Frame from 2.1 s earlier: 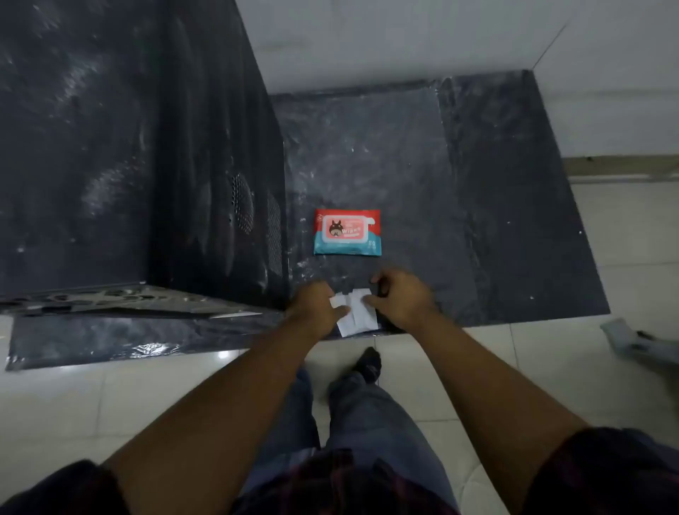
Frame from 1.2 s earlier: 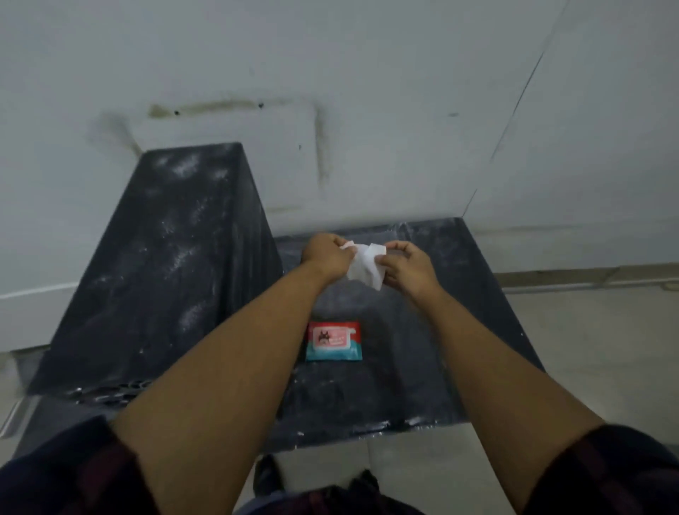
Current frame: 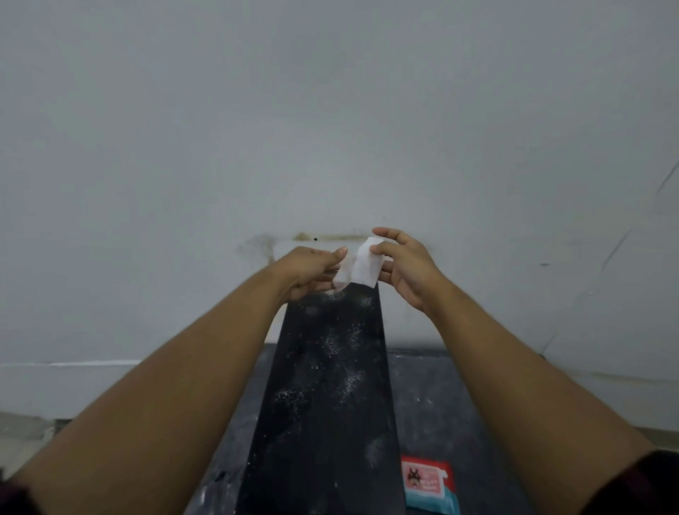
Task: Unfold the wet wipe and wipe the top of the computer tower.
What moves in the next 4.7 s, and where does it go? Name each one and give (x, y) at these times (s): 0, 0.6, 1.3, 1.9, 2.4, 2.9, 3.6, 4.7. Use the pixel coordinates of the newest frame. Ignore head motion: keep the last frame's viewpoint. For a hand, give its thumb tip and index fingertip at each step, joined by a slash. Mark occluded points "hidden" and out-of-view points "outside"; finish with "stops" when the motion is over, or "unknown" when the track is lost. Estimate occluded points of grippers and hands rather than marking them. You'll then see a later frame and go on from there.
white wet wipe: (361, 264) (314, 265) (324, 265) (327, 255) (330, 238) (318, 274) (323, 274) (305, 279)
left hand: (347, 252)/(343, 262) (300, 259)/(305, 259) (315, 264)/(320, 266) (314, 247)/(322, 248) (289, 256)/(305, 263) (284, 264)/(300, 272) (294, 262)/(301, 273) (282, 265)/(296, 270)
right hand: (373, 251)/(370, 236) (321, 257)/(327, 243) (323, 257)/(327, 235) (325, 255)/(327, 252) (339, 242)/(336, 248) (326, 267)/(323, 273) (325, 271)/(326, 269) (306, 274)/(306, 275)

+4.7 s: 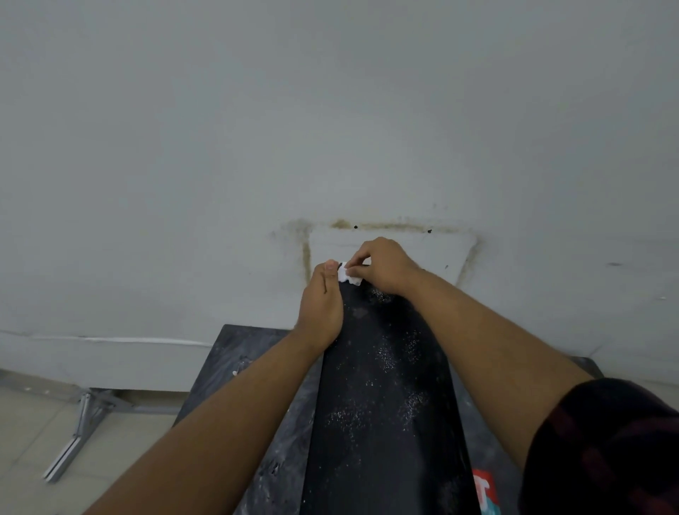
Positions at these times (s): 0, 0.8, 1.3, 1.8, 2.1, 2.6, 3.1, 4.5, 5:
white wet wipe: (349, 274) (347, 271) (349, 267) (354, 273) (365, 270) (376, 271) (381, 272) (385, 277) (391, 282)
left hand: (329, 261)/(341, 265) (333, 287)/(345, 269) (329, 292)/(340, 271) (323, 287)/(336, 269) (328, 280)/(340, 272) (338, 281)/(348, 274) (347, 282)/(355, 272) (356, 283)/(359, 270) (356, 285)/(359, 271)
right hand: (351, 269)/(350, 270) (347, 266)/(344, 266) (353, 262)/(348, 262) (356, 271)/(353, 270) (367, 268)/(363, 267) (375, 267)/(374, 265) (382, 270)/(379, 268) (389, 274)/(386, 271) (395, 281)/(392, 277)

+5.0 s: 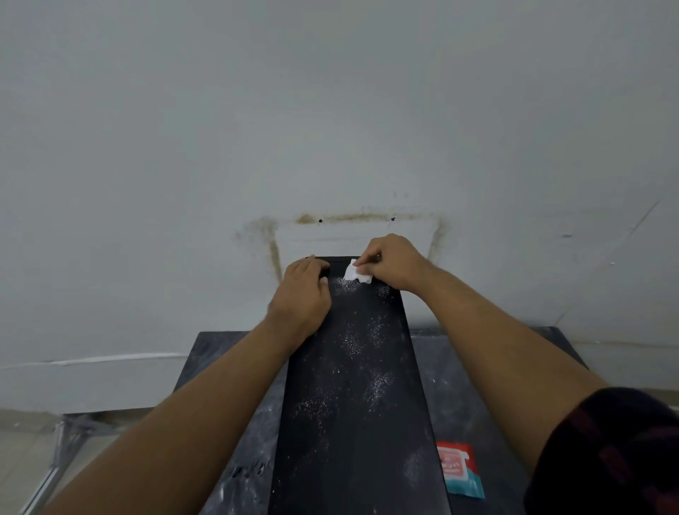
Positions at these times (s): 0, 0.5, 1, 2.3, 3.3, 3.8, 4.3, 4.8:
white wet wipe: (356, 272) (360, 271) (373, 265) (381, 263) (372, 265) (382, 264) stops
left hand: (321, 277)/(323, 264) (329, 278)/(324, 262) (334, 279)/(326, 263) (334, 279)/(326, 263) (334, 279)/(327, 264) (333, 279)/(326, 265) (332, 279)/(327, 265) (339, 281)/(329, 266)
right hand: (360, 270)/(357, 267) (364, 268)/(362, 268) (375, 263)/(375, 262) (386, 258)/(382, 257) (382, 261)/(375, 261) (389, 261)/(383, 263) (383, 266)/(381, 265) (389, 267)/(386, 266)

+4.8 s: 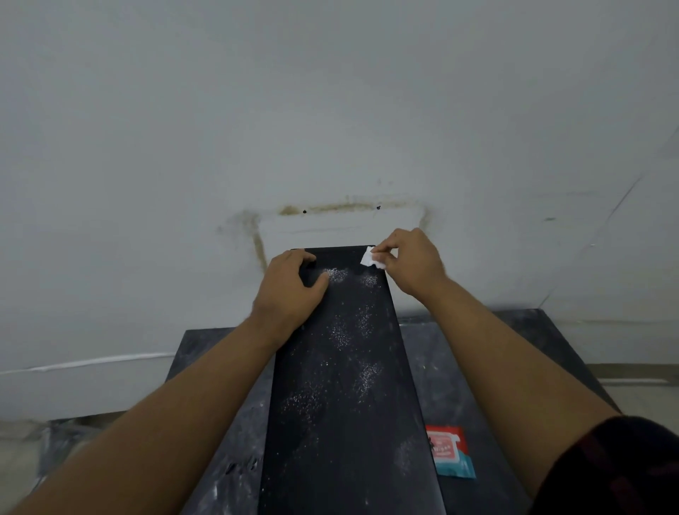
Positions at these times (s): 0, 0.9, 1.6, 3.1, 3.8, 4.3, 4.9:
white wet wipe: (371, 258) (370, 273) (369, 266) (345, 270) (339, 267) (338, 265) (331, 273)
left hand: (325, 273)/(314, 258) (315, 262)/(316, 265) (318, 265)/(312, 261) (310, 269)/(305, 255) (308, 270)/(303, 256) (301, 274)/(304, 259) (301, 279)/(294, 259)
right hand: (375, 256)/(372, 256) (372, 270)/(370, 271) (370, 264)/(368, 264) (348, 267)/(348, 267) (344, 262)/(341, 263) (342, 259)/(339, 260) (332, 270)/(329, 270)

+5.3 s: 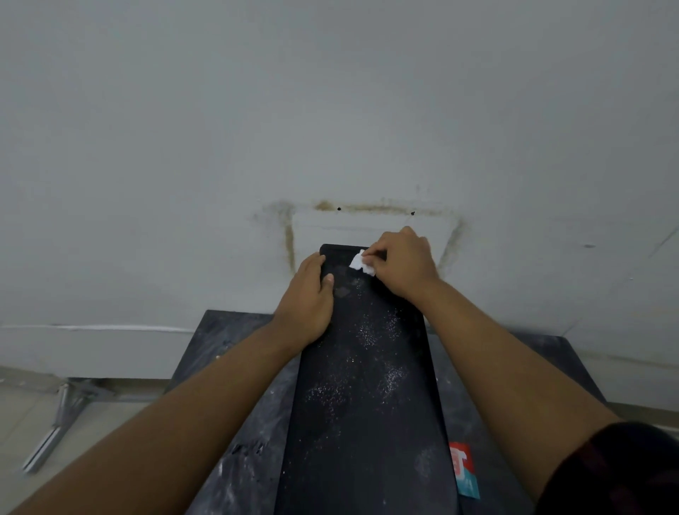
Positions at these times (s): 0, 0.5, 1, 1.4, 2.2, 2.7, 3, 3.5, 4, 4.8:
white wet wipe: (361, 262) (344, 265) (325, 257) (335, 256) (335, 266) (346, 270) (348, 265) (335, 272) (332, 278) (352, 286)
left hand: (328, 274)/(321, 254) (323, 272)/(332, 265) (320, 272)/(325, 264) (310, 274)/(312, 263) (306, 278)/(307, 262) (307, 277)/(309, 263) (308, 278)/(311, 265) (306, 275)/(311, 264) (304, 274)/(311, 261) (324, 283)/(332, 261)
right hand: (364, 257)/(361, 258) (344, 260)/(342, 259) (322, 253)/(322, 252) (335, 253)/(334, 252) (335, 263)/(332, 262) (346, 265)/(342, 265) (351, 262)/(346, 262) (334, 269)/(331, 269) (332, 273)/(327, 272) (353, 281)/(351, 279)

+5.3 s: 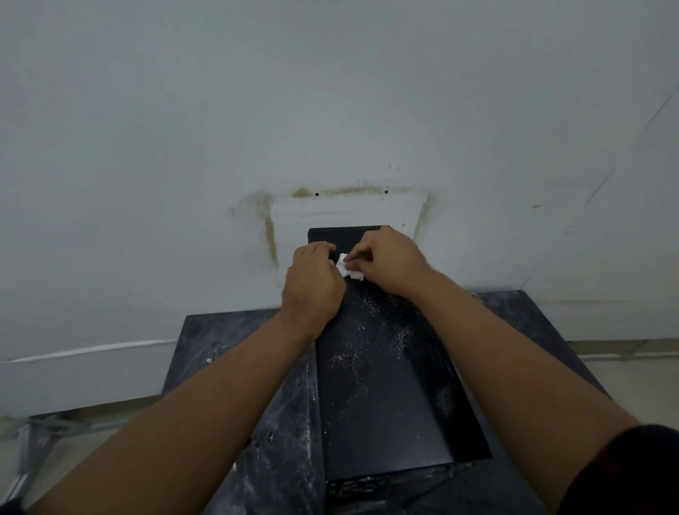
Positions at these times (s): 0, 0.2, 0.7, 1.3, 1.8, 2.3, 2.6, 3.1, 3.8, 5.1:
white wet wipe: (348, 268) (355, 263) (367, 261) (382, 264) (390, 257) (399, 263) (402, 266) (399, 271) (379, 299) (350, 265)
left hand: (326, 262)/(329, 248) (324, 261)/(330, 249) (320, 266)/(328, 249) (334, 270)/(334, 251) (345, 262)/(339, 251) (348, 261)/(339, 253) (350, 262)/(341, 254) (347, 260)/(344, 261) (331, 255)/(335, 252) (313, 282)/(313, 254)
right hand: (348, 263)/(345, 263) (361, 259)/(356, 260) (371, 258)/(367, 258) (387, 260)/(384, 261) (395, 253)/(392, 255) (403, 261)/(403, 262) (407, 265)/(407, 266) (401, 269)/(400, 269) (380, 294)/(378, 294) (354, 259)/(351, 263)

